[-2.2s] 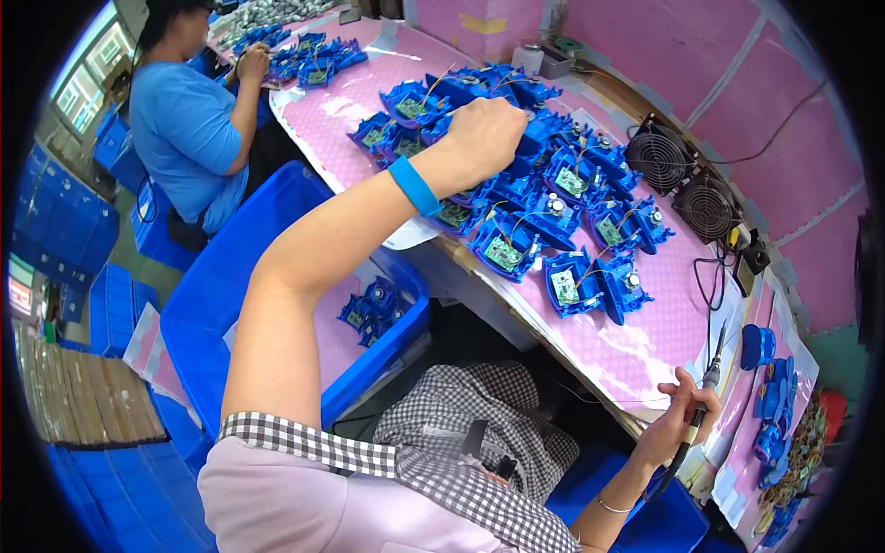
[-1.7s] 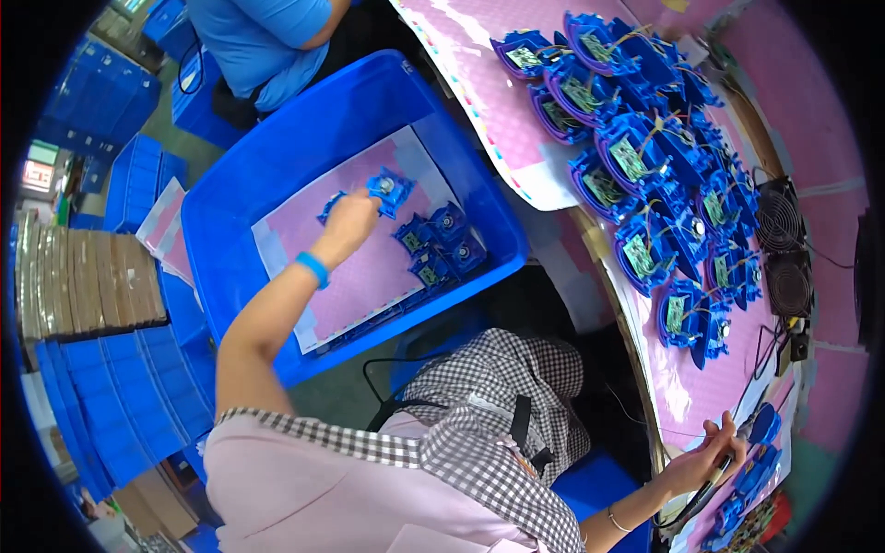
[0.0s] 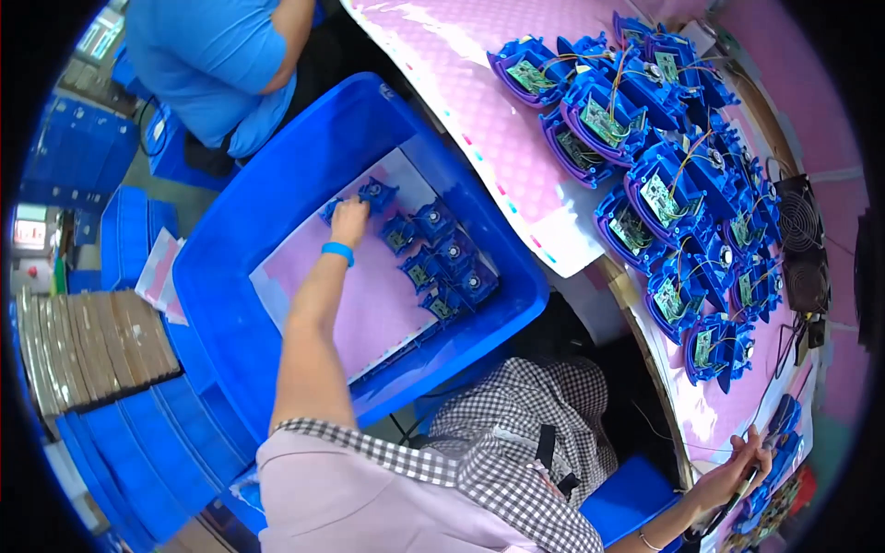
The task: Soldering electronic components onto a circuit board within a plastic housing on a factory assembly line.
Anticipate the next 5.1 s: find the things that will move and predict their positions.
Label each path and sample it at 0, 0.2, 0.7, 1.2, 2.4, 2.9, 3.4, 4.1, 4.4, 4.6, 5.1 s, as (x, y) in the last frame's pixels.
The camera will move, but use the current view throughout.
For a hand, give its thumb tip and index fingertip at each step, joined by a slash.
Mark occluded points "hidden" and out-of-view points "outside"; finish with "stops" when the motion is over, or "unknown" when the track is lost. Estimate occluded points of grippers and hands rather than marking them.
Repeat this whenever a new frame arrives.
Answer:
soldering iron: (756, 463) (753, 462) (746, 482) (727, 488) (746, 489) (750, 475) (740, 482) (738, 476) (732, 461) (778, 452) (801, 422)
wired blue housing assembly: (361, 200) (387, 204) hidden hidden (400, 201) hidden hidden hidden hidden hidden hidden
wired blue housing assembly: (719, 348) (719, 348) (719, 348) (719, 348) (719, 348) (719, 348) (721, 328) hidden hidden hidden hidden
left hand: (365, 211)/(364, 209) (386, 211)/(387, 207) (464, 194)/(472, 202) (734, 460)/(737, 458) (372, 185)/(371, 189) (359, 159)/(353, 150) (706, 357)/(716, 352) (733, 143)/(729, 136) (747, 454)/(747, 453) (791, 389)/(782, 397) (762, 355)/(756, 365)
right hand: (755, 443)/(754, 447) (753, 448)/(752, 450) (733, 468)/(734, 481) (715, 474)/(713, 488) (748, 469)/(743, 473) (739, 466)/(736, 477) (728, 471)/(727, 483) (725, 463)/(729, 468) (710, 465)/(725, 464) (782, 427)/(784, 443) (775, 410)/(794, 419)

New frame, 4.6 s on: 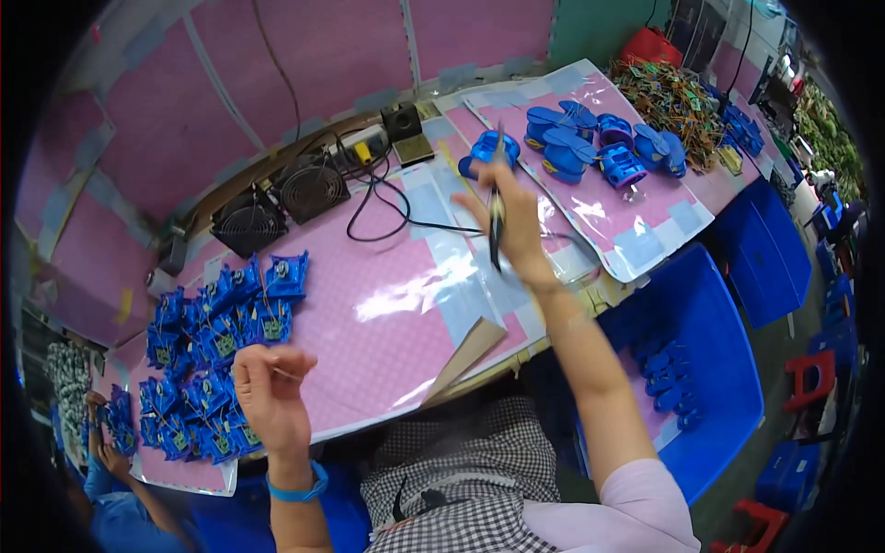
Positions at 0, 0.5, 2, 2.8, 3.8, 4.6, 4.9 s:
soldering iron: (498, 194) (464, 152) (422, 290) (429, 345) (435, 338) (430, 333) (430, 332)
blue housing half with speaker: (489, 153) (435, 190) (396, 293) (359, 334) stops
blue housing half with circuit board: hidden (433, 202) (373, 395) stops
left hand: (259, 357)/(275, 359) (300, 331)/(320, 326) (364, 408)/(352, 426) (333, 362)/(333, 351) (348, 356)/(346, 350) (364, 341)/(361, 338) (323, 348)/(321, 343)
right hand: (454, 204)/(481, 188) (436, 220)/(457, 172) (420, 324)/(418, 319) (435, 348)/(429, 335) (434, 341)/(430, 329) (430, 333)/(422, 323) (429, 332)/(421, 321)

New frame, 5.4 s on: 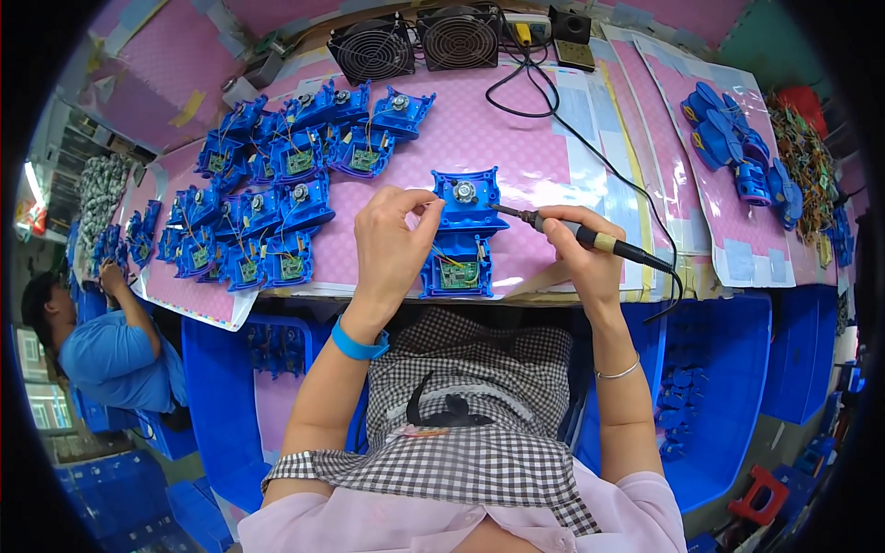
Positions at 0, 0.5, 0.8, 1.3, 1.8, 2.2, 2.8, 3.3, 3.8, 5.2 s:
soldering iron: (549, 224) (546, 226) (551, 223) (550, 227) (548, 230) (567, 225) (562, 225) (531, 231) (539, 230) (632, 192)
left hand: (440, 205)/(432, 201) (462, 216)/(463, 208) (465, 218)/(466, 209) (465, 217)/(466, 208) (464, 218)/(465, 209) (465, 217)/(466, 209) (398, 209)/(391, 210) (449, 208)/(446, 204) (457, 212)/(455, 206) (311, 283)/(285, 260)

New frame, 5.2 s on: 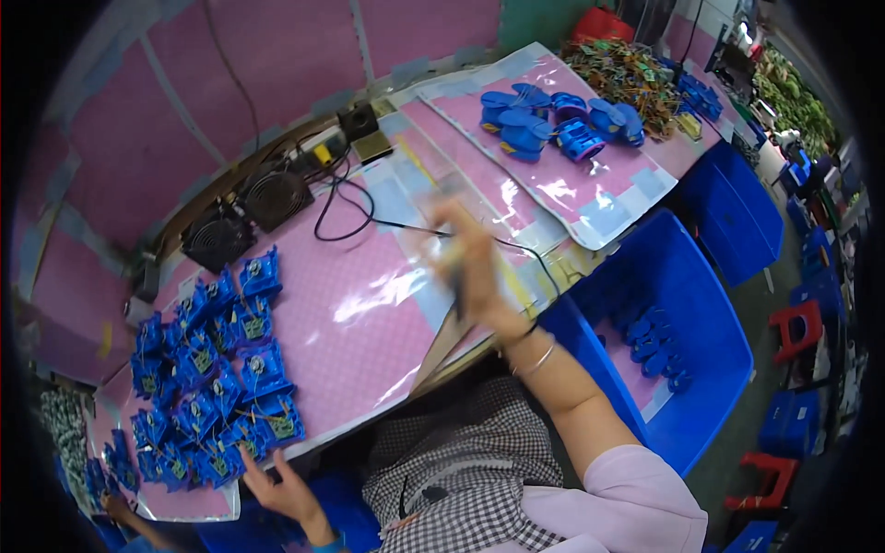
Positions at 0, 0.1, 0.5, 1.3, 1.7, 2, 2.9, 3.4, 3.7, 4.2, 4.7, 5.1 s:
soldering iron: (454, 249) (515, 191) (539, 132) (441, 250) (411, 290) (393, 290) (416, 290) (412, 291) (446, 298) (417, 321) (419, 322) (428, 305)
blue housing half with speaker: (523, 134) (523, 134) (516, 140) (413, 313) (373, 332) (362, 331) (351, 318) stops
blue housing half with circuit board: hidden hidden (504, 149) (416, 313) (376, 338) (366, 340) (391, 358) (381, 370) stops
left hand: (271, 455)/(241, 446) (260, 465)/(239, 455) (313, 404)/(328, 419) (406, 315)/(384, 306) (348, 363)/(357, 358) (315, 308)/(330, 315) (378, 377)/(370, 392) (355, 384)/(342, 398) (289, 362)/(290, 349) (340, 347)/(340, 339) (341, 341)/(338, 333) (355, 333)/(351, 328)
right hand: (415, 252)/(429, 233) (487, 174)/(509, 167) (507, 152)/(531, 138) (428, 290)/(452, 270) (391, 352)/(419, 318) (398, 345)/(403, 324) (393, 332)/(413, 328) (403, 326)/(414, 322) (459, 304)/(442, 296) (423, 318)/(412, 311) (425, 320)/(414, 310) (431, 300)/(421, 294)

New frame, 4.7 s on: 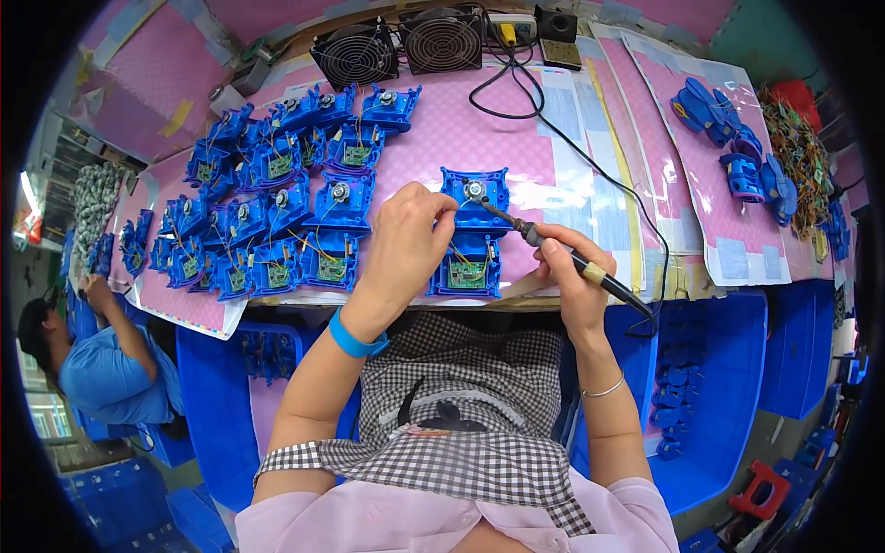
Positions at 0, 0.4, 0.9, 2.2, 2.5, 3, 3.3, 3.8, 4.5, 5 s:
soldering iron: (541, 239) (558, 228) (554, 229) (558, 227) (555, 229) (566, 231) (575, 230) (587, 227) (542, 231) (537, 229)
left hand: (448, 212)/(450, 203) (468, 212)/(467, 205) (469, 207)/(470, 204) (477, 217)/(476, 204) (476, 214)/(477, 206) (476, 215)/(473, 204) (476, 211)/(475, 208) (474, 212)/(474, 210) (457, 200)/(449, 198) (464, 207)/(459, 202)
right hand: (550, 240)/(542, 225) (566, 226)/(557, 213) (558, 228)/(549, 217) (564, 227)/(555, 217) (559, 230)/(551, 216) (575, 231)/(565, 219) (583, 233)/(574, 219) (585, 236)/(586, 217) (545, 232)/(543, 216) (537, 231)/(534, 215)

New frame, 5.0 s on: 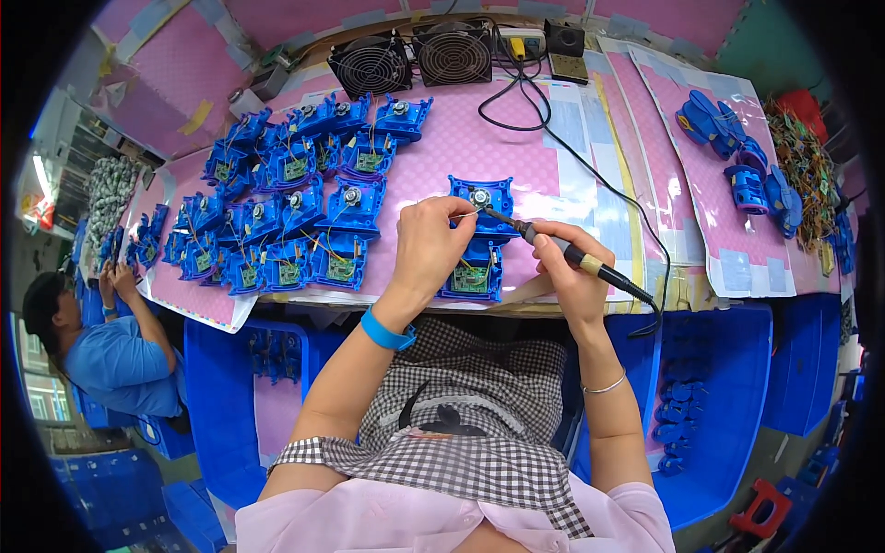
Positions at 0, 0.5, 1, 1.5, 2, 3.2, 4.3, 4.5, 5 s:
soldering iron: (539, 236) (577, 233) (706, 225) (688, 194) (662, 192) (762, 209) (579, 109) (548, 143) (579, 208)
blue housing half with speaker: (481, 203) (481, 203) (478, 204) (311, 168) (136, 233) hidden hidden hidden hidden
blue housing half with circuit board: (472, 272) (472, 272) (479, 272) (238, 258) (137, 253) hidden hidden hidden hidden
blue housing half with speaker: (747, 189) (747, 189) (747, 189) (747, 189) (747, 189) (743, 189) (516, 153) (500, 140) (485, 201)
blue housing half with circuit board: hidden hidden hidden hidden hidden (743, 196) (502, 220) (480, 236) (469, 263)
left hand: (470, 215)/(466, 210) (470, 215)/(468, 212) (502, 246)/(479, 243) (302, 235)/(299, 210) (144, 256)/(141, 248) (192, 330)/(208, 305) (490, 222)/(464, 233) (467, 246)/(445, 258) (434, 249)/(414, 257)
right hand: (539, 238)/(537, 223) (578, 240)/(578, 223) (710, 237)/(708, 213) (695, 202)/(690, 180) (671, 201)/(664, 181) (728, 203)/(749, 197) (550, 129)/(567, 128) (524, 175)/(543, 165) (542, 231)/(557, 228)

